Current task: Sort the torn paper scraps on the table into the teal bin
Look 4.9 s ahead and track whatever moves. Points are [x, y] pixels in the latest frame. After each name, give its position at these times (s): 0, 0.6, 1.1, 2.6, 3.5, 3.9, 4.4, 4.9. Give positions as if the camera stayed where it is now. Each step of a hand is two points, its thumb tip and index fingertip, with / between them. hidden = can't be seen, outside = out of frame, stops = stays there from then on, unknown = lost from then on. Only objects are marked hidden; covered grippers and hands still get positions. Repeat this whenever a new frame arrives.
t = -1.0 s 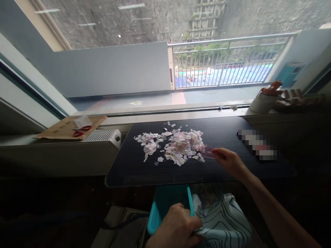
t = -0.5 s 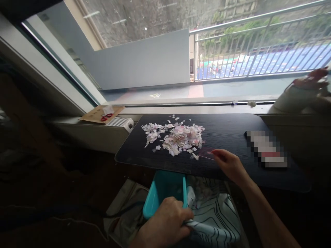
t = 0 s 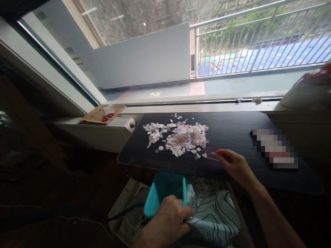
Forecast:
teal plastic bin: [165, 192] [169, 190] [180, 190] [185, 197] [174, 193] [180, 197] stops
striped cloth-lined basket: [213, 210] [215, 213] [228, 222] [238, 229] [217, 233] [232, 230] [234, 231] [231, 226]
clear pink protractor: [212, 154] [207, 153] [202, 158] [195, 169] [194, 169] [199, 163] [217, 150] [222, 151]
left hand: [191, 228]/[188, 223] [190, 228]/[187, 222] [203, 238]/[198, 226] outside/[205, 241] outside/[186, 237] [207, 246]/[199, 236] outside/[200, 241] [202, 247]/[199, 240]
right hand: [219, 156]/[216, 154] [213, 156]/[211, 154] [209, 160]/[207, 158] [204, 167]/[201, 166] [199, 174]/[199, 171] [206, 166]/[204, 164] [225, 153]/[223, 150] [231, 154]/[228, 152]

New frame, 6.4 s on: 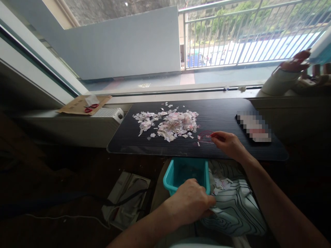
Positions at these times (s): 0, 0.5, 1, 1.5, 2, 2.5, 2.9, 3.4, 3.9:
teal plastic bin: [186, 175] [187, 175] [187, 175] [186, 175] [167, 175] [163, 177] [164, 177] [165, 176] [173, 176]
striped cloth-lined basket: [235, 198] [236, 199] [236, 197] [234, 198] [213, 192] [209, 190] [209, 191] [209, 189] [213, 191]
clear pink protractor: [206, 138] [204, 141] [202, 143] [197, 151] [206, 136] [209, 145] [210, 152] [208, 150] [202, 166]
small white paper scrap: hidden hidden [199, 139] [199, 139] [199, 139] [201, 151] [199, 157] hidden hidden
left hand: [211, 215]/[205, 207] [211, 215]/[205, 207] [212, 215]/[206, 206] [211, 215]/[204, 206] [192, 210]/[188, 206] [190, 206]/[186, 203] [190, 207]/[186, 202] [191, 205]/[187, 201] [195, 206]/[192, 200]
right hand: [212, 139]/[209, 139] [211, 142]/[209, 141] [209, 145]/[206, 144] [205, 150]/[202, 150] [212, 137]/[210, 136] [216, 146]/[214, 146] [216, 150]/[214, 151] [215, 152]/[213, 153] [210, 166]/[208, 170]

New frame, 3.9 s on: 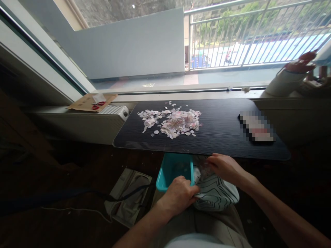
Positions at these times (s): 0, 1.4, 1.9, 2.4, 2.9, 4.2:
teal plastic bin: [175, 171] [180, 172] [179, 173] [180, 172] [181, 175] [183, 171]
left hand: [196, 199]/[193, 194] [199, 208]/[202, 199] [201, 201]/[200, 202] [211, 210]/[205, 185] [203, 207]/[200, 202] [204, 201]/[200, 195]
right hand: [211, 162]/[209, 166] [220, 167]/[218, 168] [216, 166]/[217, 171] [216, 167]/[218, 171] [224, 166]/[222, 168] unknown

